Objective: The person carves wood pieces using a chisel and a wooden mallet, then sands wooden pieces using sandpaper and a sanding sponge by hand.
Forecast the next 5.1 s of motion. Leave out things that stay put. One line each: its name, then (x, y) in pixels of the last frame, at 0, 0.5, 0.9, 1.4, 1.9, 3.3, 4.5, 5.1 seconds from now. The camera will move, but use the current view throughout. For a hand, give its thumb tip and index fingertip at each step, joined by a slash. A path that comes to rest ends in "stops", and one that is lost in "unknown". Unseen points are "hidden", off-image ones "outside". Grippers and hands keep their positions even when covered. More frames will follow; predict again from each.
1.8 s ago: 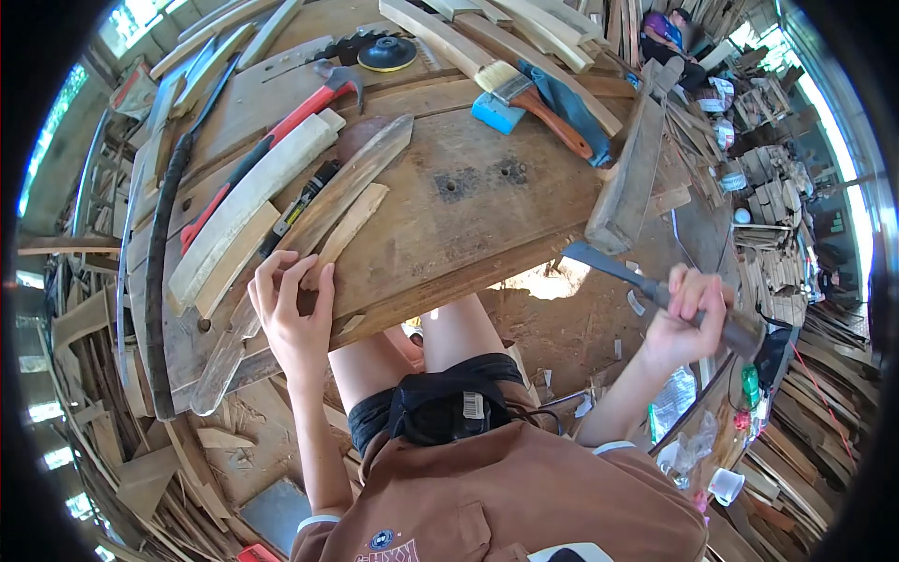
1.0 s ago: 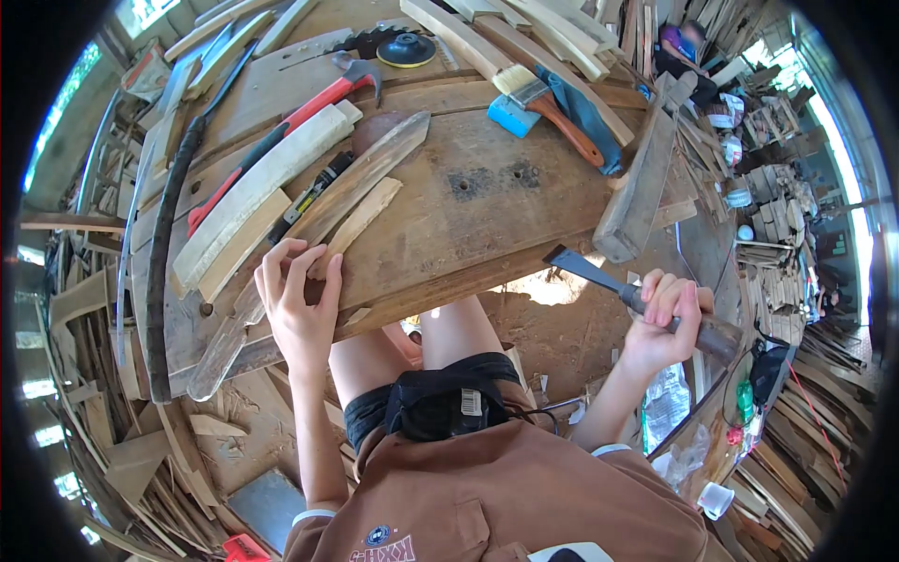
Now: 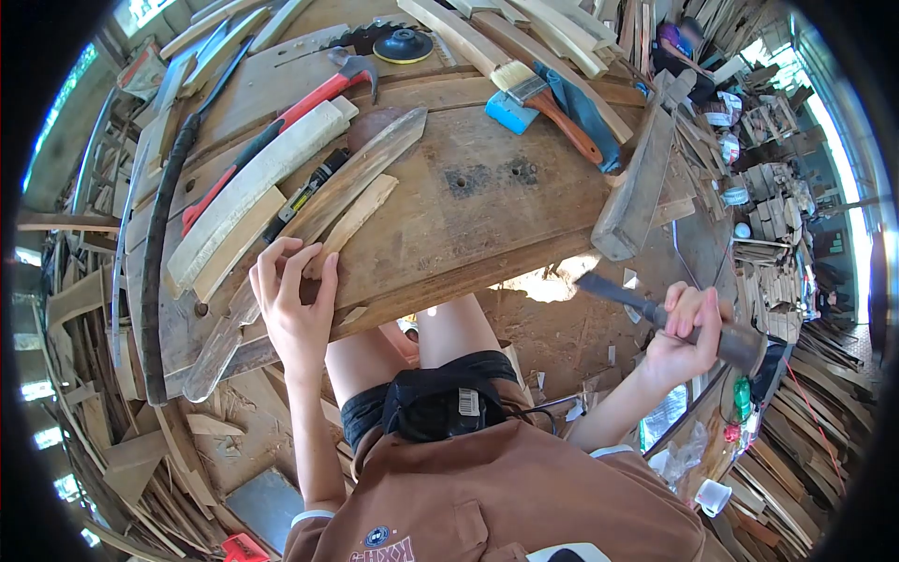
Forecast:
wooden-handled chisel: (669, 319) (601, 300) (659, 329) (469, 311) (655, 339) (480, 181) (472, 142) (472, 142)
left hand: (329, 262)/(315, 249) (329, 261)/(317, 249) (326, 260)/(312, 249) (276, 261)/(279, 246) (309, 259)/(301, 247) (317, 255)/(306, 252) (315, 255)/(304, 250) (286, 250)/(275, 236)
right hand: (713, 296)/(699, 325) (661, 285)/(654, 311) (714, 335)/(705, 355) (517, 291)/(524, 310) (703, 330)/(697, 353) (486, 216)/(477, 207) (499, 222)/(480, 212) (509, 220)/(489, 204)

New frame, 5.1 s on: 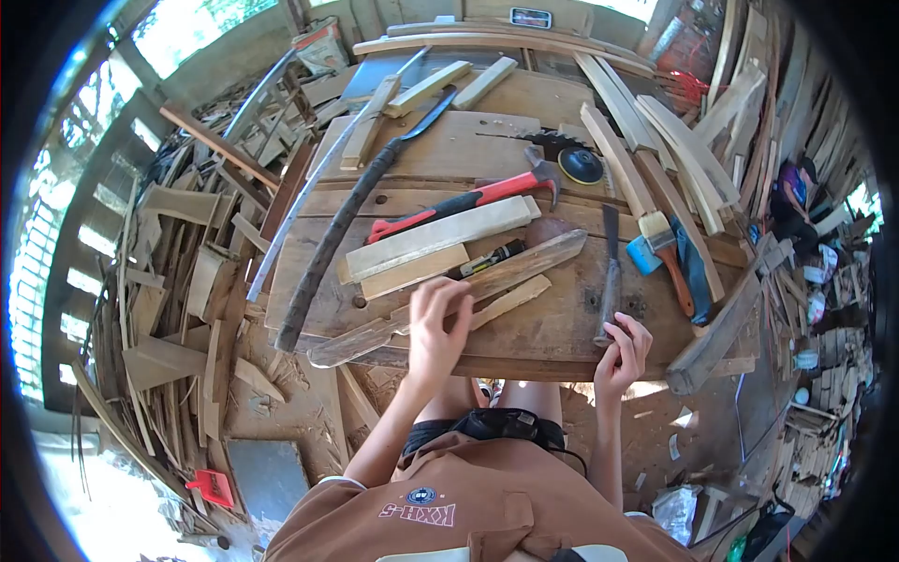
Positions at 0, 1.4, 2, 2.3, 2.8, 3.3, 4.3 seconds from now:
short flat pale wood block: (414, 271) (515, 290) (664, 326) (615, 322) (682, 325) (650, 352) (565, 350)
round reddish-brown sandpaper disc: (548, 235) (548, 235) (548, 235) (548, 235) (548, 235) (568, 255) (580, 313)
carved wooden sword: (452, 295) (452, 295) (452, 295) (452, 295) (459, 267) stops
black marker with yellow label: (486, 260) (486, 260) (486, 260) (486, 260) (478, 238) stops
left hand: (466, 300)/(464, 287) (475, 333)/(476, 316) (496, 342)/(501, 323) (432, 320)/(413, 288) (470, 291)/(460, 260) (587, 317)/(579, 270) (564, 336)/(562, 305)
right hand: (616, 341)/(609, 326) (598, 356)/(597, 338) (643, 337)/(651, 338) (594, 339)/(624, 330) (677, 329)/(660, 328) (667, 350)/(649, 383) (587, 350)/(563, 374)

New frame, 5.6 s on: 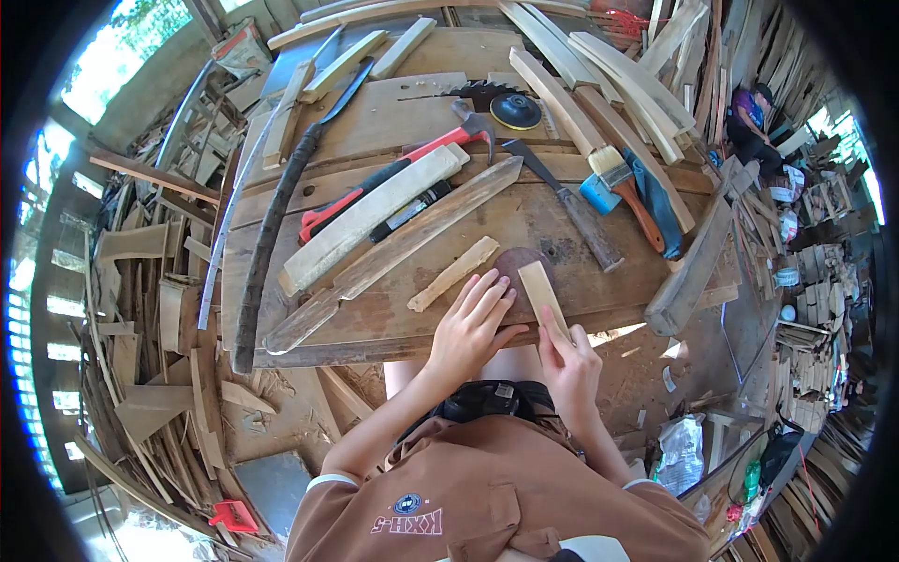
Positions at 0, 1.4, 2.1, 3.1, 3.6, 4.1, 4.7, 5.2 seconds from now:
short flat pale wood block: (546, 309) (541, 306) (546, 315) (534, 295) (541, 312) (533, 294) (533, 310) (511, 313)
round reddish-brown sandpaper disc: (520, 275) (521, 278) (521, 281) (515, 282) (516, 287) (518, 288) (509, 286) (486, 290)
left hand: (521, 328)/(513, 294) (522, 327)/(513, 296) (523, 327)/(512, 296) (518, 329)/(514, 294) (518, 330)/(516, 298) (518, 331)/(514, 300) (512, 331)/(504, 296) (467, 344)/(475, 302)
right hand: (541, 333)/(544, 303) (536, 334)/(539, 302) (539, 342)/(543, 311) (532, 328)/(534, 298) (533, 337)/(534, 307) (531, 328)/(531, 297) (530, 339)/(530, 309) (512, 343)/(509, 313)

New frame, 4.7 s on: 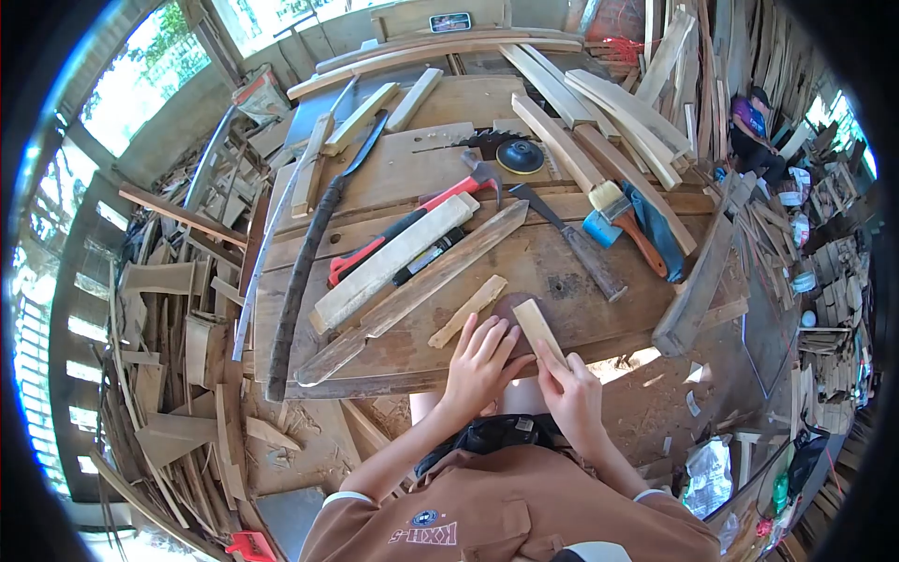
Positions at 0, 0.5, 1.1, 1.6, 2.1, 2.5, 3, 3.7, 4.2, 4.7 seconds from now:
short flat pale wood block: (542, 341) (522, 344) (514, 339) (524, 353) (513, 338) (513, 340) (524, 354) (523, 357) (514, 340) (516, 341)
round reddish-brown sandpaper disc: (520, 320) (499, 325) stops
left hand: (525, 362)/(515, 330) (484, 376)/(489, 336) (483, 377)/(490, 339) stops
right hand: (541, 368)/(538, 340) (524, 372)/(519, 345) (521, 371)/(515, 343) (523, 379)/(518, 350) (518, 370)/(511, 341) (518, 370)/(512, 343) (521, 379)/(516, 351) (522, 381)/(515, 354) (515, 369)/(510, 342) (518, 373)/(515, 347)

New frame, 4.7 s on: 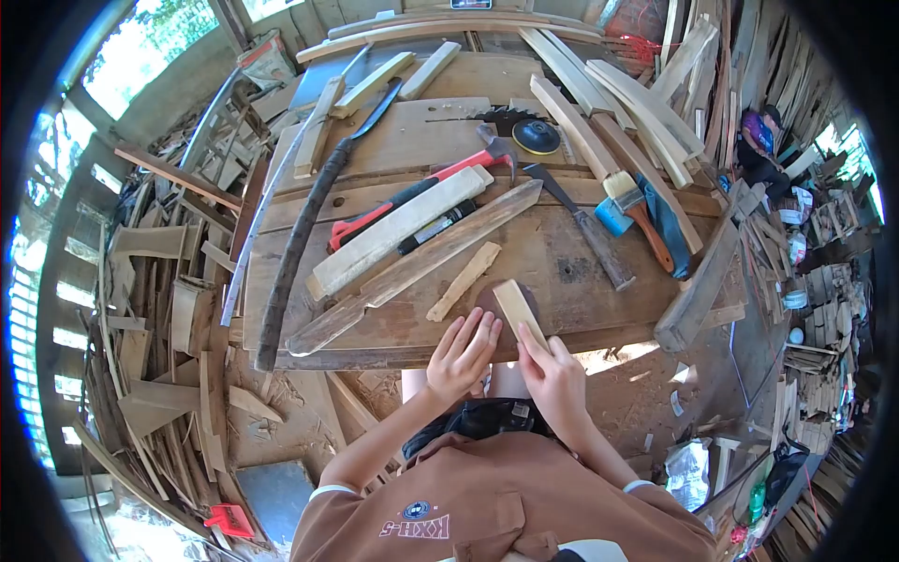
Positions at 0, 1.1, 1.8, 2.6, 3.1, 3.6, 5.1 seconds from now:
short flat pale wood block: (524, 322) (529, 327) (520, 317) (533, 339) (514, 309) (525, 330) (475, 321)
left hand: (487, 362)/(497, 322) (479, 355)/(501, 316) (482, 356)/(501, 318) (483, 350)/(500, 318) (479, 350)/(498, 316) (480, 351)/(498, 317) (489, 323)/(490, 292)

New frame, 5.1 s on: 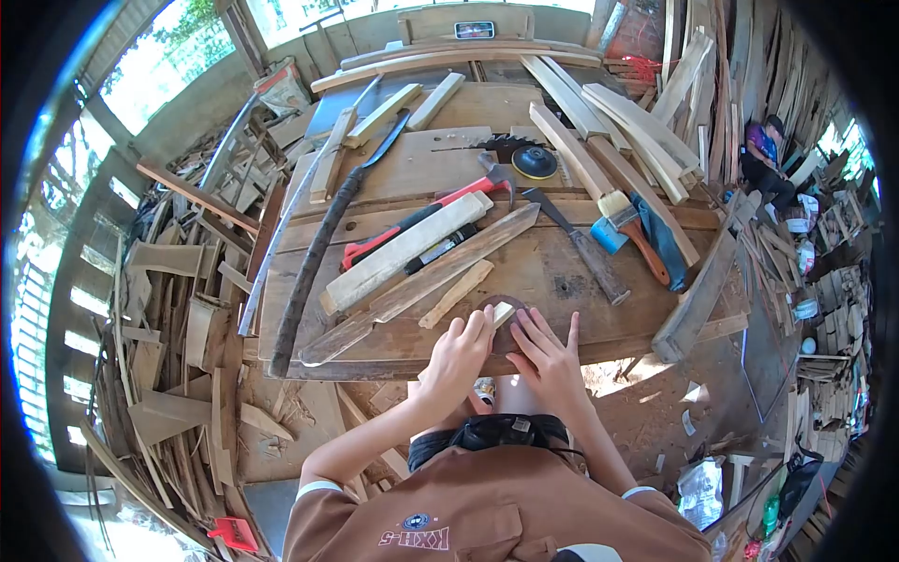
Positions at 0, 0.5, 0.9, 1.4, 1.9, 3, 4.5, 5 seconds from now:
wooden-handled chisel: (580, 240) (580, 240) (580, 240) (580, 240) (580, 240) (627, 266) (618, 239) (609, 247)
short flat pale wood block: (475, 334) (481, 324) (487, 312) (482, 314) (455, 271) (481, 263) (556, 243) (556, 244)
left hand: (488, 336)/(488, 307) (483, 341)/(491, 304) (485, 333)/(494, 293) (483, 328)/(491, 293) (442, 262)/(450, 259) (476, 251)/(480, 237) (569, 183)/(571, 234) (569, 184)/(574, 231)
right hand: (511, 358)/(515, 327) (509, 358)/(516, 333) (503, 355)/(514, 333) (502, 355)/(511, 332) (507, 355)/(510, 330) (641, 277)/(656, 254) (628, 183)/(634, 212) (610, 208)/(627, 197)

